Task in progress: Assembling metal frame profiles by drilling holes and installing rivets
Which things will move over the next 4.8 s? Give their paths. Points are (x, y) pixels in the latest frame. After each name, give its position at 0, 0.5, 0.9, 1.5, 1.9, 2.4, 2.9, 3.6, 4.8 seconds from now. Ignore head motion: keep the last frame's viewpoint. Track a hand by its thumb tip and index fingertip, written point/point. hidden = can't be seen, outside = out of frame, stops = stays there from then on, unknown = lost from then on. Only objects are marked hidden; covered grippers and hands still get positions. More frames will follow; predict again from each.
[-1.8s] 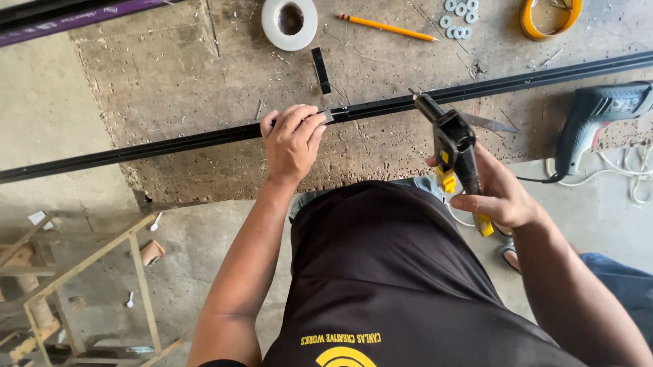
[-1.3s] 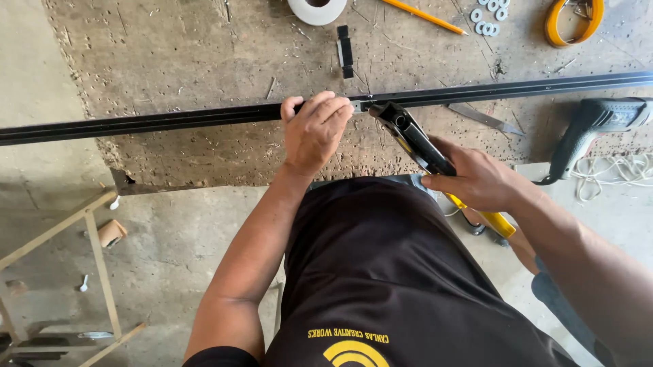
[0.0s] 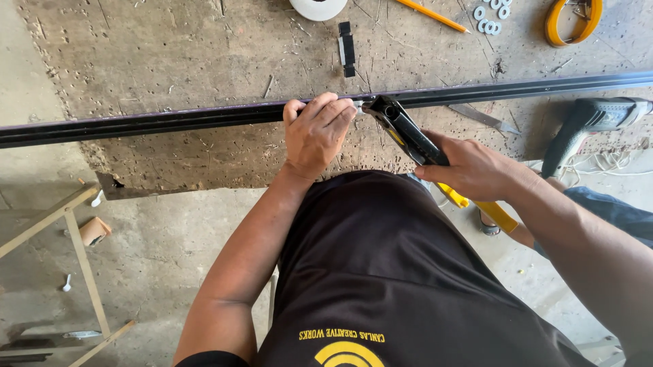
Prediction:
hand rivet gun with yellow handles: (428, 155) (421, 146) (421, 146) (422, 146) (423, 144) (426, 138) (428, 138) (426, 151) (415, 155)
long black metal frame profile: (383, 100) (395, 101) (395, 103) (399, 102) (399, 101) (399, 101) (398, 102) (388, 101) (388, 102)
right hand: (420, 168)/(417, 144) (411, 163)/(417, 146) (405, 159)/(417, 144) (397, 162)/(418, 149) (406, 162)/(425, 152) (410, 155)/(425, 151) (413, 153)/(429, 145) (406, 164)/(437, 132) (395, 169)/(422, 150)

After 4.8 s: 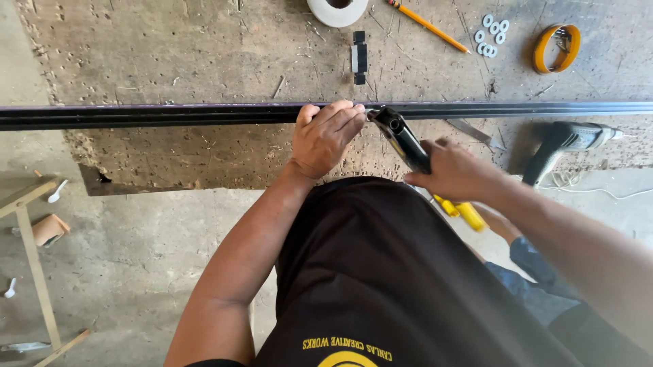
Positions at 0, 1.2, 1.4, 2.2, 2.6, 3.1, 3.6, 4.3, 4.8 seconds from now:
hand rivet gun with yellow handles: (420, 163) (459, 152) (468, 154) (539, 150) (575, 221) (533, 176) (491, 164) (503, 136) (503, 136)
long black metal frame profile: (400, 110) (402, 110) (404, 106) (399, 114) (445, 115) (425, 114) (399, 110) (379, 106) (377, 104)
left hand: (356, 117)/(365, 116) (365, 116)/(366, 114) (363, 115)/(362, 116) (366, 116)/(364, 116) (351, 137)/(337, 121) (334, 137)/(337, 105) (362, 119)/(357, 112) (370, 117)/(357, 115) (366, 115)/(358, 115)
right hand: (402, 176)/(426, 158) (413, 165)/(430, 136) (406, 169)/(421, 151) (442, 160)/(456, 141) (559, 243)/(569, 246) (462, 191)/(472, 185) (435, 140)/(436, 138) (380, 113)/(383, 113) (385, 107)/(381, 112)

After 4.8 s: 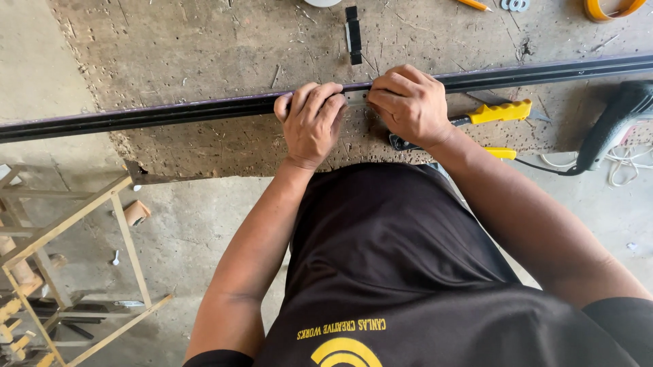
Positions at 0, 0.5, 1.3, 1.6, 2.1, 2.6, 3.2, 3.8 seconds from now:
long black metal frame profile: (365, 88) (367, 87) (389, 90) (388, 90) (354, 86) (352, 87) (353, 88) (381, 90)
left hand: (348, 100)/(344, 101) (349, 102)/(343, 101) (334, 100)/(329, 88) (333, 101)/(334, 90) (345, 96)/(340, 93) (348, 94)/(342, 94) (347, 95)/(342, 93) (339, 99)/(338, 95)
right hand: (371, 89)/(368, 96) (372, 93)/(370, 93) (446, 88)/(467, 71) (415, 99)/(428, 79) (354, 98)/(359, 94) (359, 92)/(359, 93) (363, 89)/(359, 94) (383, 97)/(390, 74)

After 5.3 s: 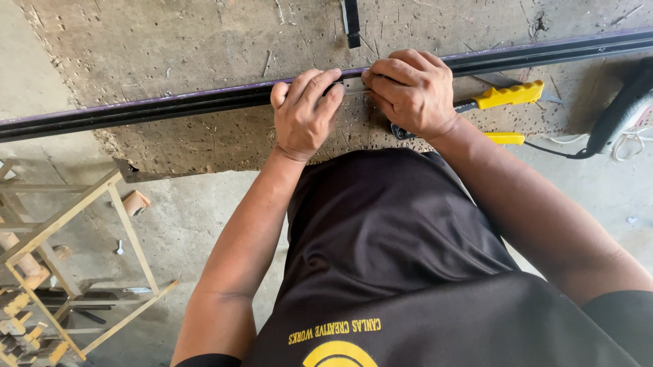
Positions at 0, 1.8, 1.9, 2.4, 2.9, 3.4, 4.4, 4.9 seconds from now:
dark green corded electric drill: (627, 104) (609, 156) (577, 162) (423, 132) (419, 130) (384, 128) (401, 125) (435, 112)
long black metal frame profile: (359, 74) (395, 78) (396, 79) (379, 78) stops
left hand: (333, 84)/(341, 90) (353, 96)/(328, 70) (355, 96)/(327, 69) (352, 94)/(324, 72) stops
right hand: (363, 79)/(364, 79) (577, 225)/(609, 137) (577, 225)/(609, 137) (436, 166)/(422, 107) (430, 168)/(415, 103) (386, 157)/(367, 121) (402, 165)/(379, 116) (433, 160)/(408, 88)

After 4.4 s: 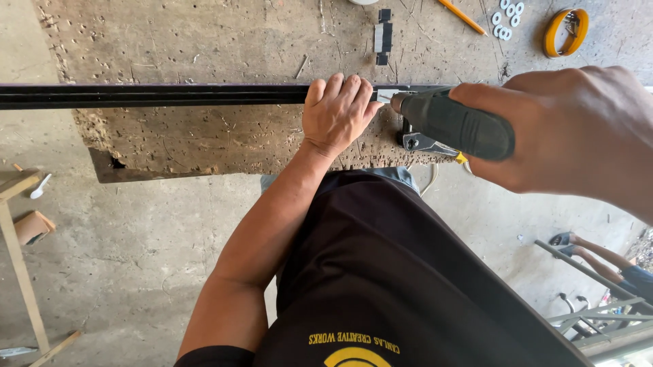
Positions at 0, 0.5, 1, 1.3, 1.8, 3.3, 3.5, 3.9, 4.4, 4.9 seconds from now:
hand rivet gun with yellow handles: (433, 146) (433, 146) (433, 146) (433, 146) (433, 146) hidden (251, 183) (332, 198) (422, 118) (479, 121)
dark green corded electric drill: (454, 122) (475, 117) outside (572, 136) (596, 115) (585, 111) stops
long black metal frame profile: (406, 90) (410, 92) (410, 93) (422, 83) (420, 89) (429, 77) stops
small silver metal bracket: (387, 96) (388, 99) (372, 98) (387, 85) (388, 90) (382, 82) stops
left hand: (381, 98)/(362, 81) (381, 99)/(361, 82) (381, 104)/(353, 85) (402, 93)/(374, 72) (402, 100)/(374, 77) unknown
right hand: (480, 148)/(455, 108) (497, 147)/(478, 88) outside (577, 149)/(628, 130) (585, 112)/(633, 102) (573, 30)/(566, 32) (564, 31)/(559, 34) (565, 29)/(562, 18) (589, 17)/(586, 19) outside

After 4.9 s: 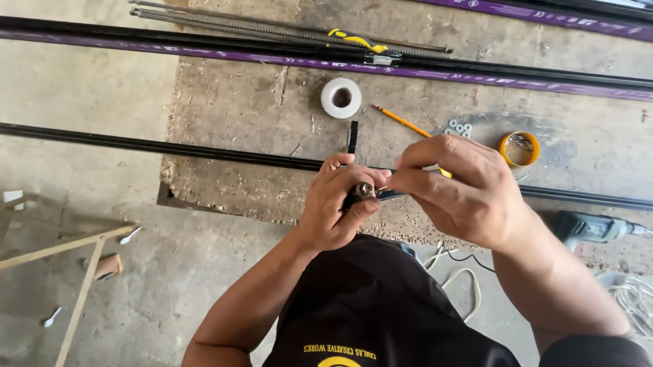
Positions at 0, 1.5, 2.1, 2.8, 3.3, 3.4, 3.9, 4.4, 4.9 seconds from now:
hand rivet gun with yellow handles: (393, 190) (435, 161) (426, 227) (403, 238) (402, 241) (405, 243) (391, 245) (391, 245) (397, 239)
small silver blind rivet: (382, 190) (309, 144) (361, 160) hidden hidden hidden hidden hidden hidden
left hand: (379, 198)/(377, 191) (325, 163)/(332, 173) (361, 221)/(370, 200) (369, 191)/(380, 185) (351, 178)/(374, 183) (353, 182)/(373, 187) (345, 179)/(367, 193) stops
right hand: (404, 175)/(395, 178) (423, 163)/(461, 139) (403, 249)/(392, 228) (380, 232)/(379, 234) (377, 221)/(382, 226) (382, 236)/(382, 237) (353, 263)/(373, 261) (359, 263)/(367, 261) (403, 226)/(365, 248)

